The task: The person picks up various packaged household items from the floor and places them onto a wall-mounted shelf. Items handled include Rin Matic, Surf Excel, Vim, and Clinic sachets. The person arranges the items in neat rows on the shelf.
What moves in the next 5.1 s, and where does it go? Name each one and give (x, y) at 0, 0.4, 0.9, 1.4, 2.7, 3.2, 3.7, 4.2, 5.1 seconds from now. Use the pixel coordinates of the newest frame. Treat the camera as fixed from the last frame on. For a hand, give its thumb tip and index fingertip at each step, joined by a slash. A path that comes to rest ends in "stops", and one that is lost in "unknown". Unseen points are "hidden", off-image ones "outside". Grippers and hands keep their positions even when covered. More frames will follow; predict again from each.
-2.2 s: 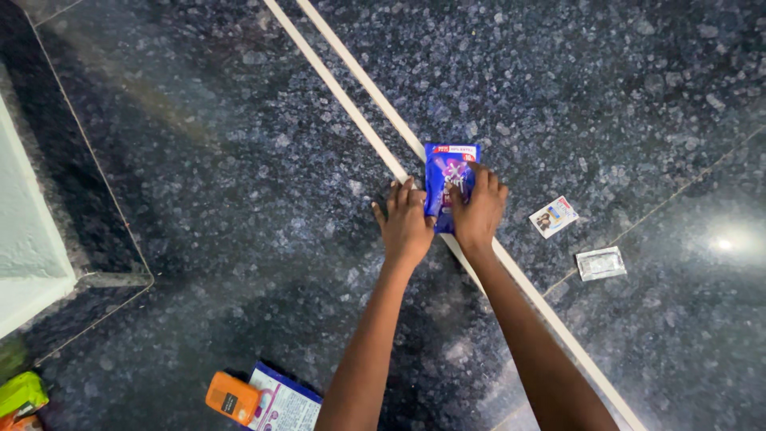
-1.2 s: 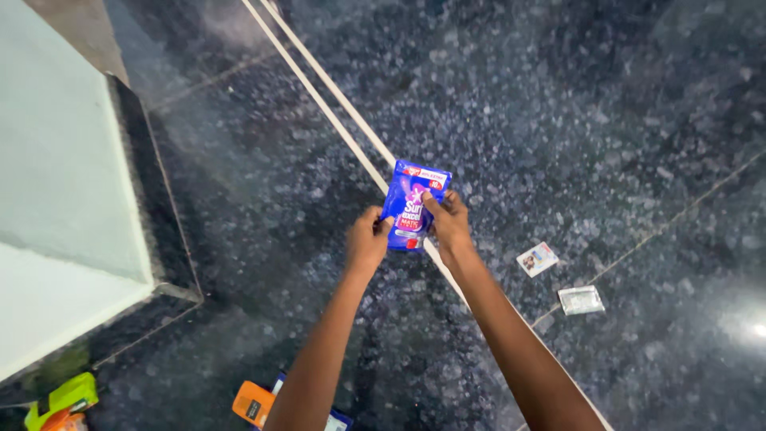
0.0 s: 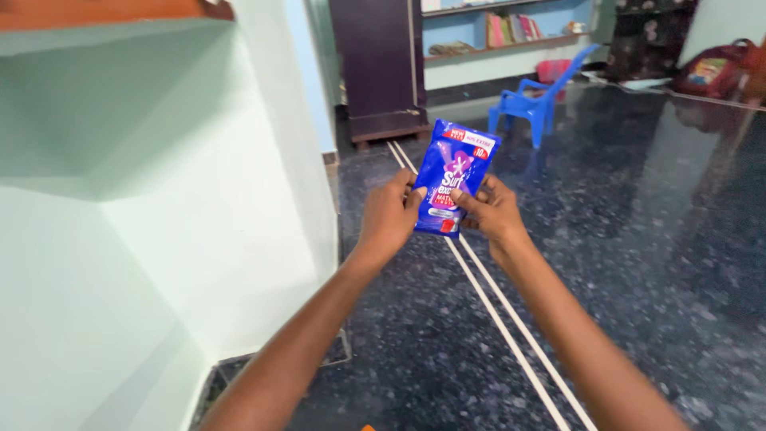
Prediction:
blue Surf Excel detergent pouch: (454, 178) (392, 105) (271, 51) (303, 11) outside outside outside outside outside
left hand: (425, 189)/(418, 185) (355, 129)/(343, 126) (246, 84)/(233, 91) (279, 47)/(270, 46) outside outside outside outside (203, 9)/outside
right hand: (454, 193)/(461, 181) (400, 128)/(417, 111) (305, 57)/(336, 24) (332, 15)/outside outside (271, 6)/(272, 4) (268, 19)/(276, 1) (271, 17)/outside (262, 21)/(277, 8)

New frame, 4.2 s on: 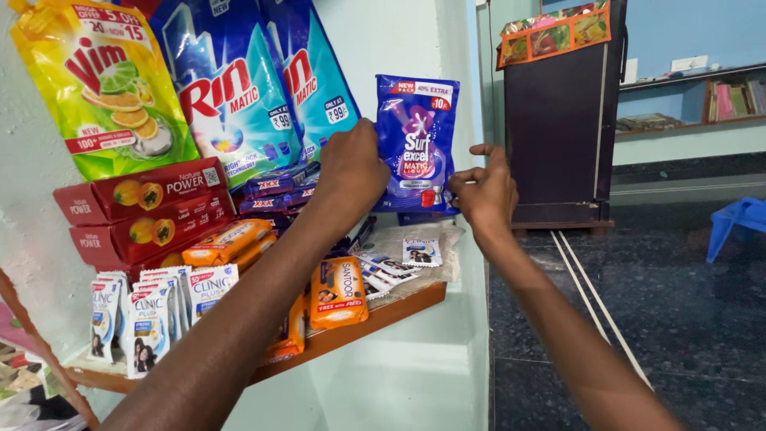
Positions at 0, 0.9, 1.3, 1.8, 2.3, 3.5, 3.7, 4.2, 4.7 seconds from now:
blue Surf Excel detergent pouch: (415, 145) (402, 177) (406, 188) (352, 203) stops
orange Santoor soap bar: (290, 326) (290, 326) (290, 326) (290, 326) (286, 295) (291, 201) (315, 202) (315, 215) (317, 226)
orange Santoor soap bar: (337, 292) (337, 292) (337, 292) (337, 292) (335, 281) (311, 270) (292, 277) (297, 282) (299, 285)
left hand: (372, 162)/(370, 146) (376, 187)/(377, 124) (391, 176)/(398, 164) (363, 199)/(355, 193) (281, 347)/(304, 258) (271, 258)/(309, 169) (297, 258)/(332, 172) (293, 268)/(336, 185) (297, 273)/(342, 190)
right hand: (450, 186)/(472, 156) (438, 191)/(459, 174) (441, 182)/(467, 163) (417, 173)/(435, 155) (335, 296)/(335, 231) (314, 295)/(332, 232) (294, 302)/(328, 268) (310, 293)/(347, 258) (315, 302)/(360, 256)

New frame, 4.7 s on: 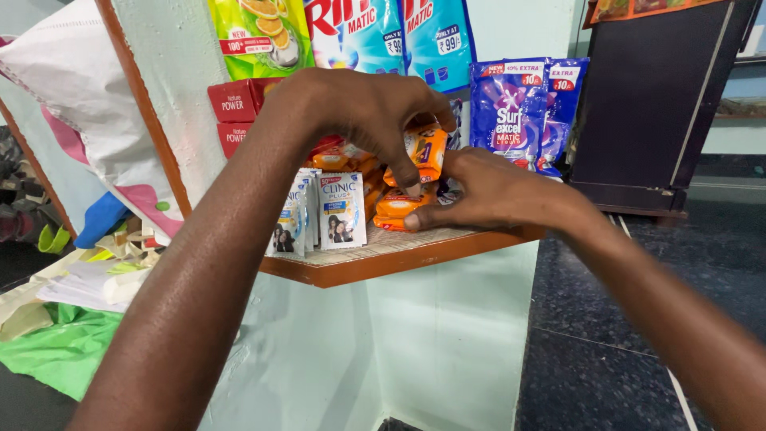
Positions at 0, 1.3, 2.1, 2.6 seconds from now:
orange Santoor soap bar: (419, 156) (362, 173) stops
left hand: (404, 198)/(445, 121) (449, 198)/(473, 137) (418, 202)/(436, 199) (429, 202)/(438, 198)
right hand: (414, 229)/(449, 193) (483, 163)/(493, 152) (477, 181)/(476, 170) (465, 176)/(459, 167)

